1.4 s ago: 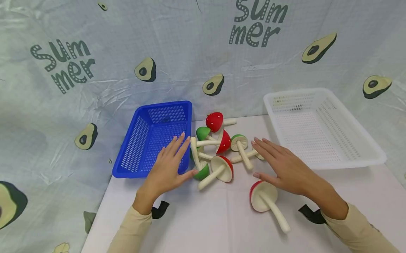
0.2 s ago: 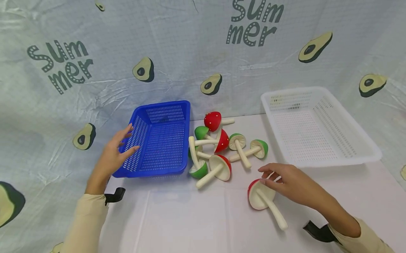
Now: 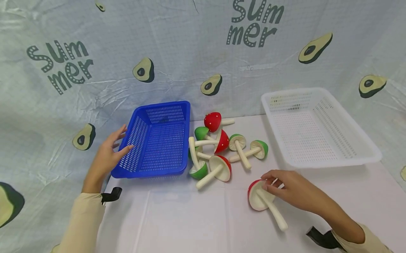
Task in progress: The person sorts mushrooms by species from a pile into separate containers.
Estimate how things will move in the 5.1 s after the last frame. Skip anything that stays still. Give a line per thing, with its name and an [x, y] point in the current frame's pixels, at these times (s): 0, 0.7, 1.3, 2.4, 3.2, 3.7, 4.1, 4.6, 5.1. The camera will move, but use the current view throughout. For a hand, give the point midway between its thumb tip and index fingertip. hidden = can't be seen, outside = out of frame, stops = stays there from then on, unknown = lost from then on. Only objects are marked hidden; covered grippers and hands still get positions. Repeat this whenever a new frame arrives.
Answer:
red-capped toy mushroom: [264, 199] [264, 199] [264, 199] [255, 182] [232, 160] [224, 146] [219, 140] [210, 133] [198, 135]
left hand: [127, 135] [117, 141] [118, 144] stops
right hand: [259, 184] [266, 202] [266, 203] [263, 188] [242, 167] [234, 152] [229, 144] [220, 136] [209, 135]

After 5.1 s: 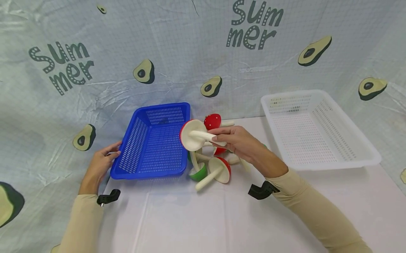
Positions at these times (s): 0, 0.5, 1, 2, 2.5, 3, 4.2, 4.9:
red-capped toy mushroom: [197, 136] [179, 139] [168, 141] [152, 155] stops
right hand: [208, 136] [189, 137] [177, 139] [172, 145] [190, 141] [199, 146] [211, 164] [212, 179]

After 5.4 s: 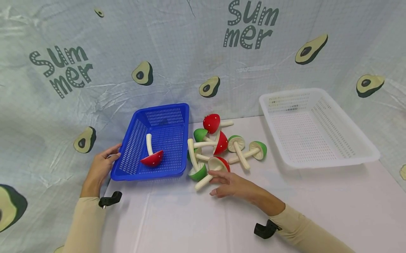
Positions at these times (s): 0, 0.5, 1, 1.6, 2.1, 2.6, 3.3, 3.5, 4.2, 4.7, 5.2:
red-capped toy mushroom: [216, 169] [222, 174] [228, 172] [222, 176] [219, 176] [214, 159] [200, 141] [195, 137] [188, 123] [182, 116] [176, 114]
right hand: [208, 182] [215, 182] [223, 181] [224, 181] [223, 184] [219, 168] [207, 148] [202, 144] [194, 130] [187, 125] [181, 123]

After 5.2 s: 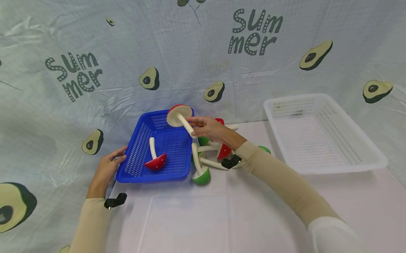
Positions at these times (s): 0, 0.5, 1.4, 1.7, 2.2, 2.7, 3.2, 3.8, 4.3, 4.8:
red-capped toy mushroom: [181, 118] [175, 122] [174, 128] [174, 130] [174, 131] [180, 127] stops
right hand: [186, 126] [180, 130] [179, 134] [179, 136] [179, 137] [181, 135] [187, 135] [193, 136] [197, 141] [196, 147]

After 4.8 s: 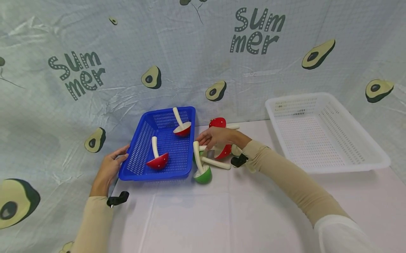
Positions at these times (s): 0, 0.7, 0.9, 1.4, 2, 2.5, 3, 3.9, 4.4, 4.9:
red-capped toy mushroom: [221, 150] [218, 149] [218, 149] [218, 150] [218, 150] [219, 152] [220, 153] [220, 149] [220, 144] [220, 133]
green-capped toy mushroom: [202, 170] [202, 170] [202, 170] [202, 170] [202, 170] [202, 170] [215, 172] [217, 169] [215, 162] [217, 161]
right hand: [198, 146] [201, 138] [204, 137] [211, 138] [218, 147] [220, 154] [224, 159] [225, 152] [224, 146] [223, 140]

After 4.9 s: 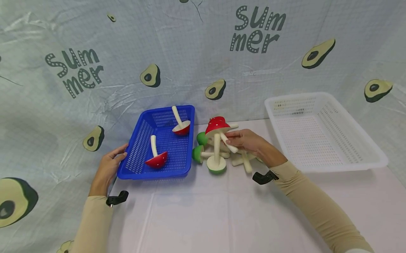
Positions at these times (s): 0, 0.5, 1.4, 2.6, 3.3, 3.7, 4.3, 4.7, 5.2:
red-capped toy mushroom: [219, 132] [220, 129] [209, 126] [188, 128] [183, 130] [178, 130] [175, 130] [174, 132] [178, 145]
right hand: [222, 139] [223, 136] [213, 134] [192, 135] [186, 136] [181, 138] [176, 138] [176, 139] [181, 138]

